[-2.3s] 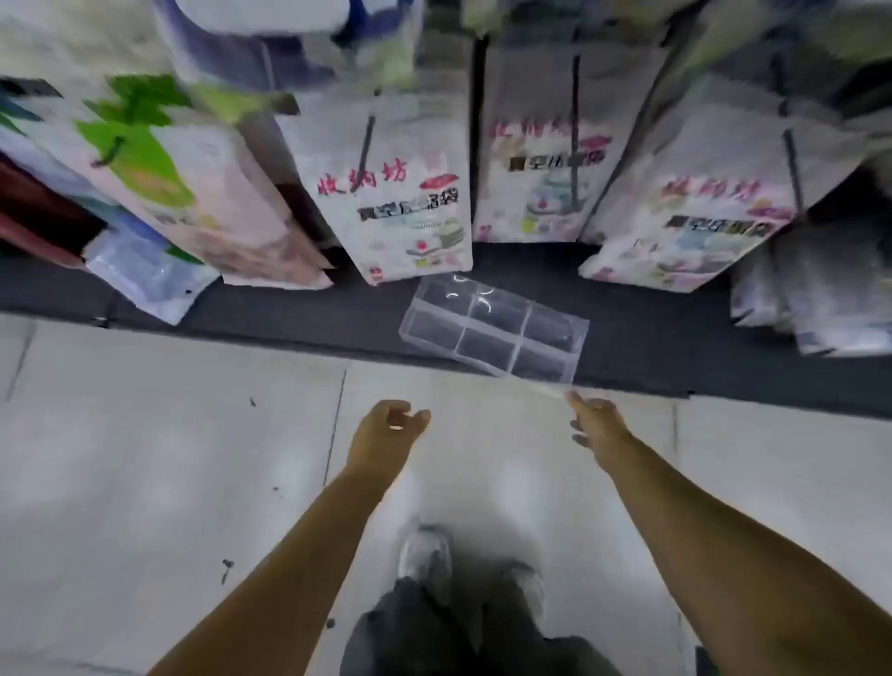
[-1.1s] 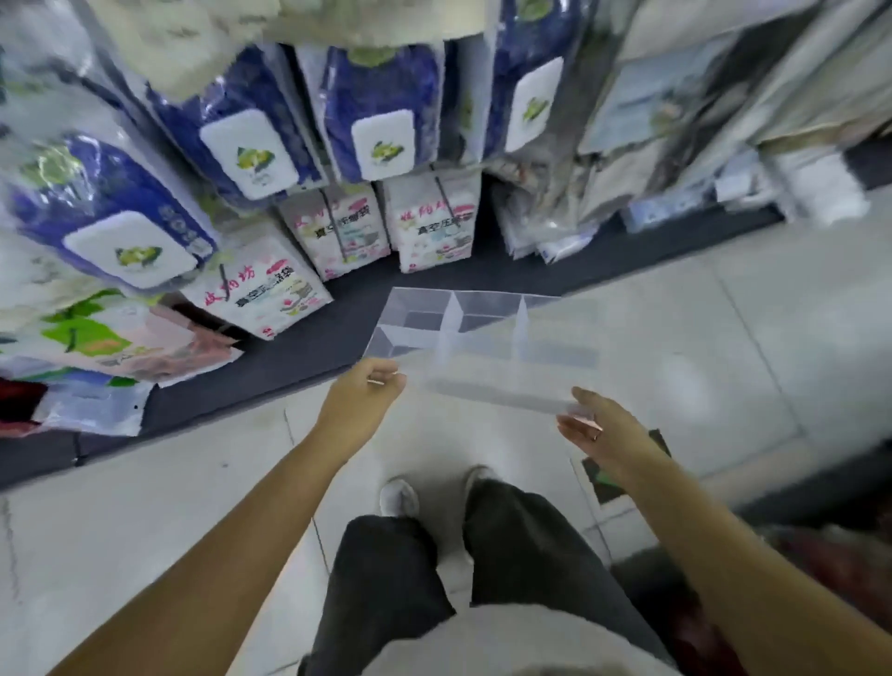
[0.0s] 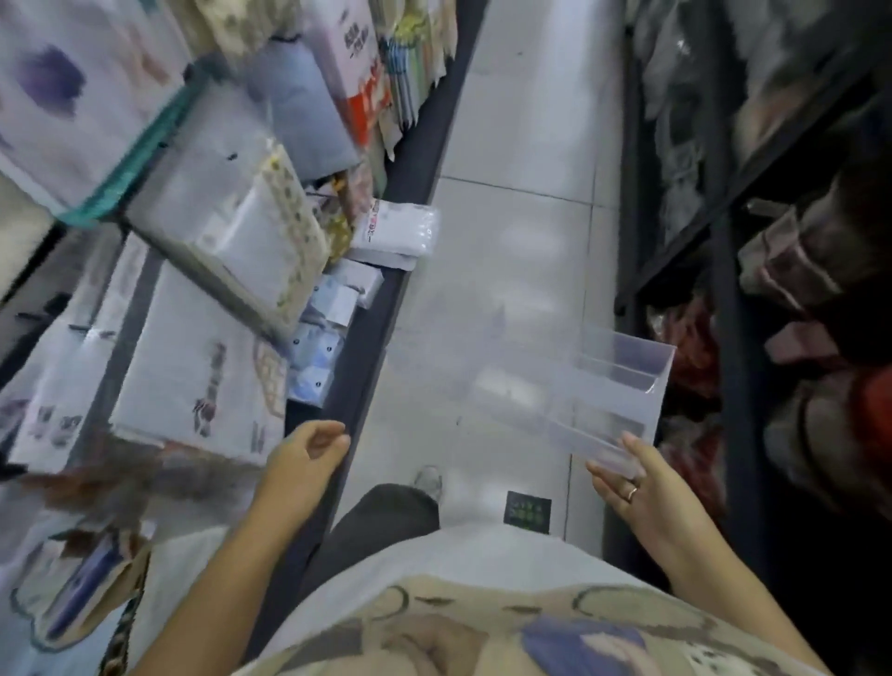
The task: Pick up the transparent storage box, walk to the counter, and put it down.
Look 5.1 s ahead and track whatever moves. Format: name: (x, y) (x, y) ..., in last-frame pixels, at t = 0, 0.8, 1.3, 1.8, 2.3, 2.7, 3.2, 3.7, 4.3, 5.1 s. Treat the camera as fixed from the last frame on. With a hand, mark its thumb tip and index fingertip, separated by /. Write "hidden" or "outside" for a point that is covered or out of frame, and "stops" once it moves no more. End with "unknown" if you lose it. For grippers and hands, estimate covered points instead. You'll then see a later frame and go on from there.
transparent six-compartment storage box: (530, 383) (586, 42) outside outside outside outside outside outside outside outside
left hand: (344, 438)/(346, 428) (480, 68)/(481, 66) outside outside outside outside outside outside outside outside
right hand: (620, 436)/(613, 435) (637, 81)/(633, 102) outside outside outside outside outside outside outside outside

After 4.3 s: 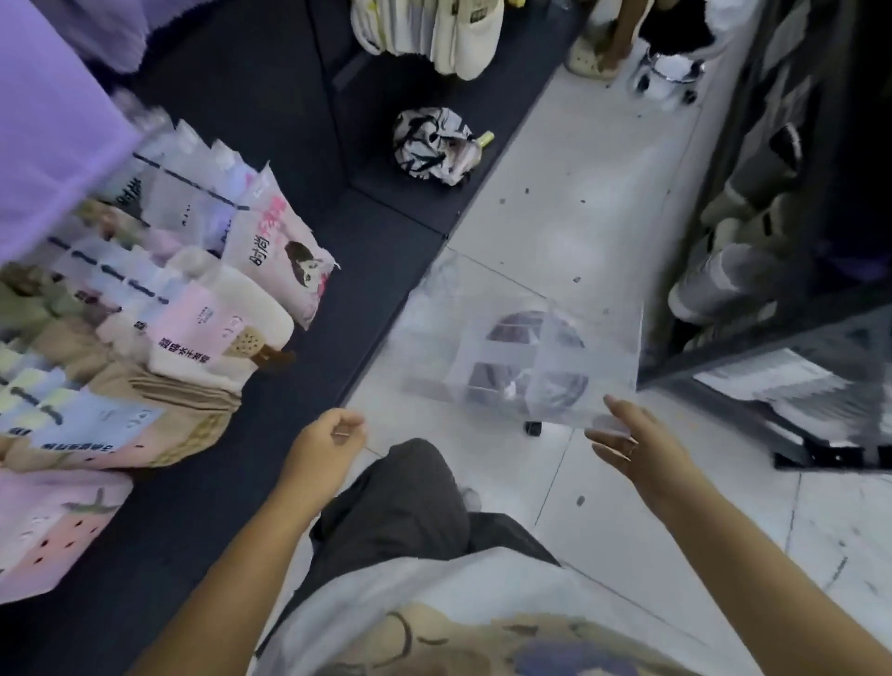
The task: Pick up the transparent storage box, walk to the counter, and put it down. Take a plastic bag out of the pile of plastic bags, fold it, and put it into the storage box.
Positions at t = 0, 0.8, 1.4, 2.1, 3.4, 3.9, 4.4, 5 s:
transparent six-compartment storage box: (516, 360) (438, 141) (379, 230) (379, 254) (348, 240) stops
thin translucent plastic bag: hidden hidden hidden hidden (421, 316) (423, 309) (422, 279) (421, 283)
left hand: (362, 426)/(367, 419) (404, 210)/(400, 208) (405, 262)/(397, 271) (413, 296)/(391, 298) (397, 305)/(397, 310) (416, 305)/(407, 313) (424, 292)/(422, 298) (411, 291)/(415, 288)
right hand: (606, 397)/(601, 405) (497, 133)/(502, 154) (403, 208)/(407, 206) (398, 251)/(395, 235) (413, 307)/(409, 297) (423, 297)/(403, 283) (404, 242)/(401, 247) (435, 267)/(435, 266)

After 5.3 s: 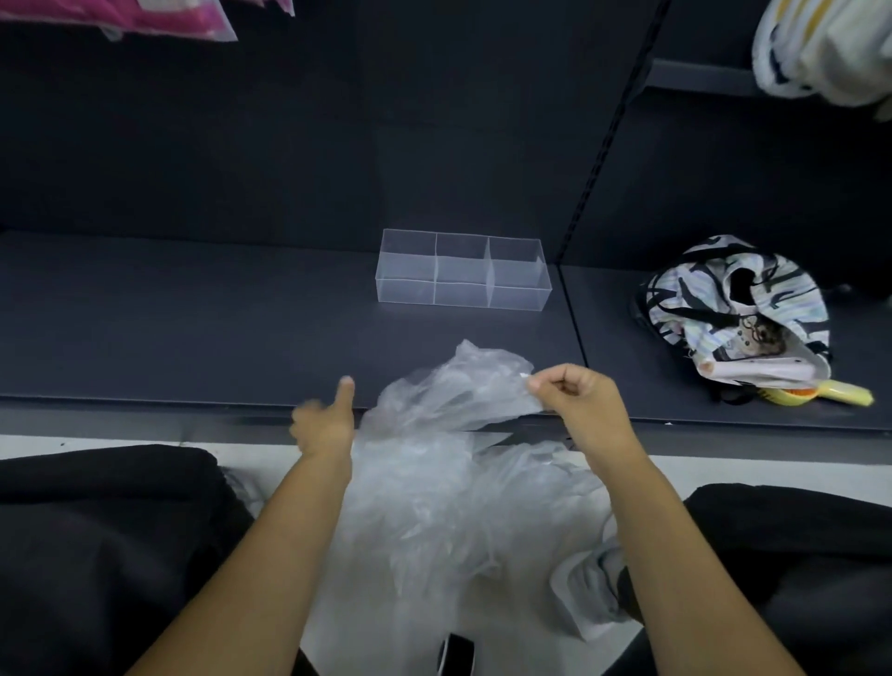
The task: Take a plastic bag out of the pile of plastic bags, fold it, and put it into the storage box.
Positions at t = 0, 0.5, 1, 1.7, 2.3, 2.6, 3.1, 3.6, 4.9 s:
thin translucent plastic bag: (453, 394) (473, 420) (501, 466) (565, 470) (561, 490) (566, 490) (560, 486) (487, 473) (418, 382)
left hand: (348, 380)/(333, 407) (421, 376)/(427, 391) (361, 367)/(341, 375) (521, 471)/(478, 399) (506, 418)/(510, 422) (499, 397)/(489, 391) (455, 433)/(469, 415) (415, 402)/(406, 388) (365, 328)/(365, 339)
right hand: (527, 380)/(529, 388) (543, 366)/(543, 377) (560, 360)/(557, 363) (594, 339)/(576, 366) (597, 357)/(561, 391) (563, 371)/(565, 382) (578, 369)/(581, 374) (531, 387)/(526, 399) (534, 337)/(531, 337)

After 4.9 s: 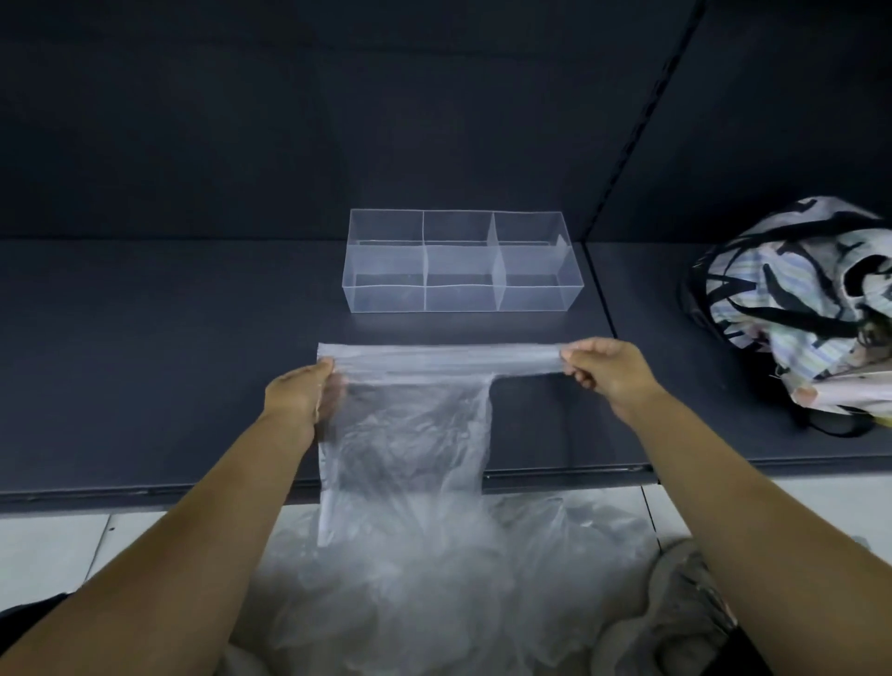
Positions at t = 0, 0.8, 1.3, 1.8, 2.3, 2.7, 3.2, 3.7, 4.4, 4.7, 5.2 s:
thin translucent plastic bag: (411, 425) (400, 457) (430, 460) (435, 461) (427, 452) (417, 448) (423, 459) (422, 444) (425, 422) stops
left hand: (334, 358)/(334, 374) (326, 509)/(334, 539) (340, 522)/(346, 532) (356, 509)/(355, 526) (338, 483)/(343, 512) (328, 459)/(337, 487) (371, 515)/(367, 518) (331, 505)/(315, 468) (327, 412)/(324, 430) (328, 388)/(320, 409) (317, 407)/(309, 443)
right hand: (564, 357)/(560, 357) (500, 545)/(491, 585) (605, 479)/(606, 492) (605, 503)/(591, 537) (570, 462)/(564, 464) (379, 460)/(394, 409) (458, 528)/(445, 576) (605, 489)/(612, 467) (561, 378)/(560, 384) (537, 429)/(561, 415) (563, 412)/(555, 420)

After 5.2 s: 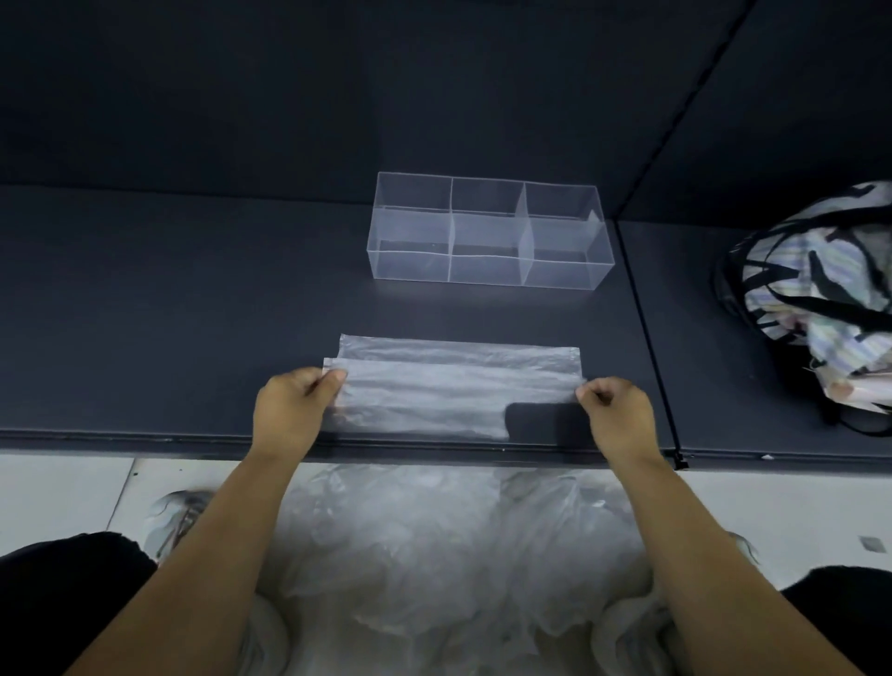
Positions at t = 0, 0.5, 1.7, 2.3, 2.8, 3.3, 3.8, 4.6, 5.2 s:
thin translucent plastic bag: (446, 386) (445, 374) (451, 378) (452, 373) (458, 377) (467, 369) (474, 368) (481, 369) (481, 392)
left hand: (337, 369)/(328, 404) (357, 343)/(348, 373) (418, 406)/(391, 344) (454, 433)/(442, 375) (446, 418)/(454, 414) (374, 364)/(371, 376) (444, 400)/(426, 352) (444, 406)/(426, 357) (464, 426)/(442, 359)
right hand: (583, 391)/(575, 398) (574, 352)/(578, 349) (524, 362)/(553, 325) (510, 404)/(505, 416) (473, 429)/(466, 389) (516, 362)/(513, 375) (511, 357)/(518, 368) (584, 355)/(587, 340) (590, 424)/(598, 414)

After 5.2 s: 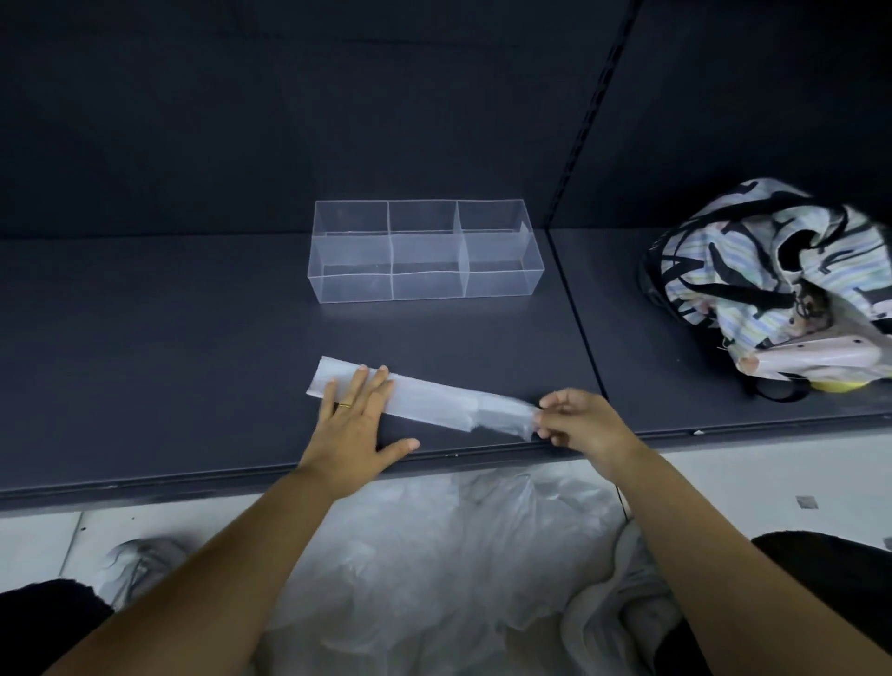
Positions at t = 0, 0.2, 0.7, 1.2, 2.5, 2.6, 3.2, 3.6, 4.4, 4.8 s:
thin translucent plastic bag: (429, 401) (427, 407) (433, 411) (423, 402) (425, 394) (425, 390) (430, 388) (433, 380) stops
left hand: (415, 436)/(390, 374) (507, 473)/(480, 398) (508, 484)/(491, 415) (482, 426)/(488, 441) (390, 340)/(392, 333) (428, 395)/(429, 379) (425, 420)/(441, 413) (429, 374)/(407, 402) (431, 386)/(418, 346) (428, 391)/(414, 343)
right hand: (534, 420)/(541, 410) (538, 434)/(545, 422) (540, 450)/(554, 456) (509, 399)/(517, 391) (451, 422)/(456, 420) (452, 421)/(456, 421) (467, 419)/(474, 387) (446, 393)/(452, 399) (448, 365)/(450, 372) (452, 384)/(467, 371)

